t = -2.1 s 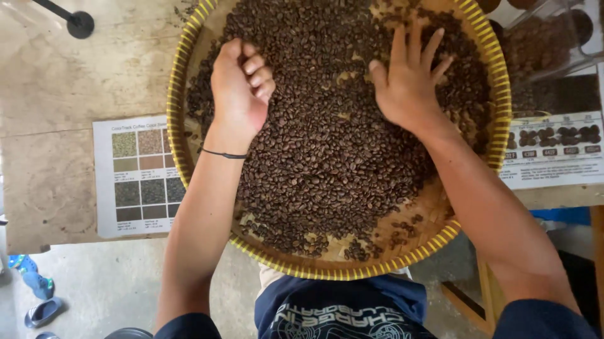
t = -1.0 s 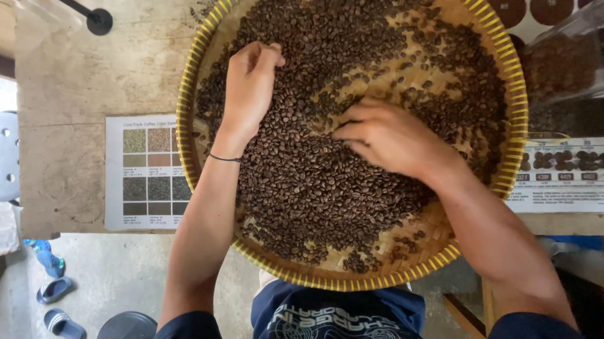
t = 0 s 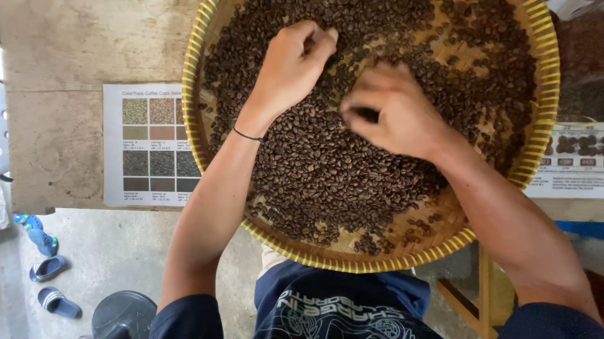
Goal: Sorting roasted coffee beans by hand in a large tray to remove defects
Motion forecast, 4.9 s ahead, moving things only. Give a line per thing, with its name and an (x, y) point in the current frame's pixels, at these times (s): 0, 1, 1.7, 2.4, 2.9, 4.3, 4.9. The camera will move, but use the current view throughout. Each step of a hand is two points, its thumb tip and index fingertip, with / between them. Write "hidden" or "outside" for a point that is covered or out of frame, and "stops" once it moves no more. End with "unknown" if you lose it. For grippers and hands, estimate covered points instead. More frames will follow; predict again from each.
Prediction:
left hand: (334, 36)/(332, 60) (328, 22)/(316, 62) (347, 36)/(324, 79) (352, 43)/(328, 82) (345, 37)/(353, 64) outside outside/(273, 42)
right hand: (345, 116)/(344, 113) (369, 146)/(365, 143) (358, 162)/(343, 154) (353, 167)/(344, 163) (351, 86)/(339, 75) (329, 104)/(318, 96) (315, 106)/(318, 99)

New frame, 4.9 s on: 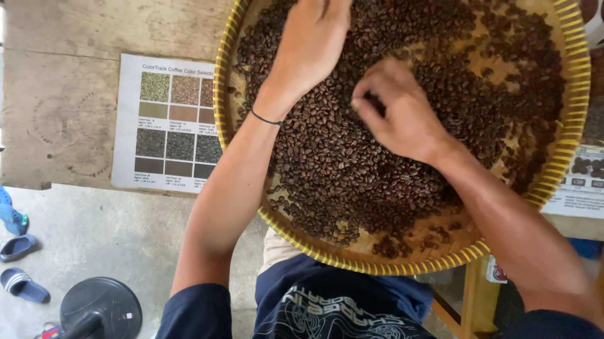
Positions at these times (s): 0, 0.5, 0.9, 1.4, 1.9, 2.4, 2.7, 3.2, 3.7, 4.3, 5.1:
pile of roasted coffee beans: (368, 132) (368, 132) (378, 125) (392, 111) stops
small handful of defective coffee beans: hidden hidden hidden hidden hidden hidden hidden hidden (385, 47) (501, 98) outside
left hand: outside/(331, 29) outside/(346, 38) outside/(304, 20) (345, 4)/(330, 20) (368, 35)/(368, 31) (367, 24)/(367, 17) (363, 21)/(365, 19) outside/(345, 8) outside/(397, 15) (541, 62)/(573, 38) (503, 139)/(500, 86)
right hand: (358, 101)/(361, 94) (359, 82)/(353, 62) (330, 118)/(314, 83) (434, 55)/(426, 41) (432, 61)/(424, 55) (397, 72)/(396, 50) (396, 74)/(394, 50) (406, 74)/(396, 62) (453, 19)/(421, 21) (464, 63)/(449, 81) outside

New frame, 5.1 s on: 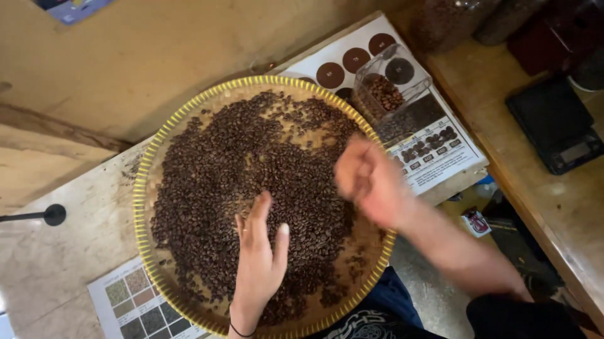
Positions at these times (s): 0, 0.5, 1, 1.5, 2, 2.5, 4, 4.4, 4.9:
left hand: (286, 225)/(271, 196) (337, 260)/(334, 225) (296, 208)/(285, 176) (260, 212)/(248, 186) (255, 211)/(242, 187) (255, 212)/(241, 189) (238, 128)/(232, 124) (233, 129)/(232, 128) (207, 162)/(208, 161)
right hand: (352, 146)/(368, 173) (387, 80)/(372, 69) (297, 204)/(302, 170) (283, 152)/(279, 148) (280, 113)/(283, 102) (288, 122)/(293, 124) (273, 126)/(265, 131) (254, 120)/(245, 120) (235, 121)/(236, 117)

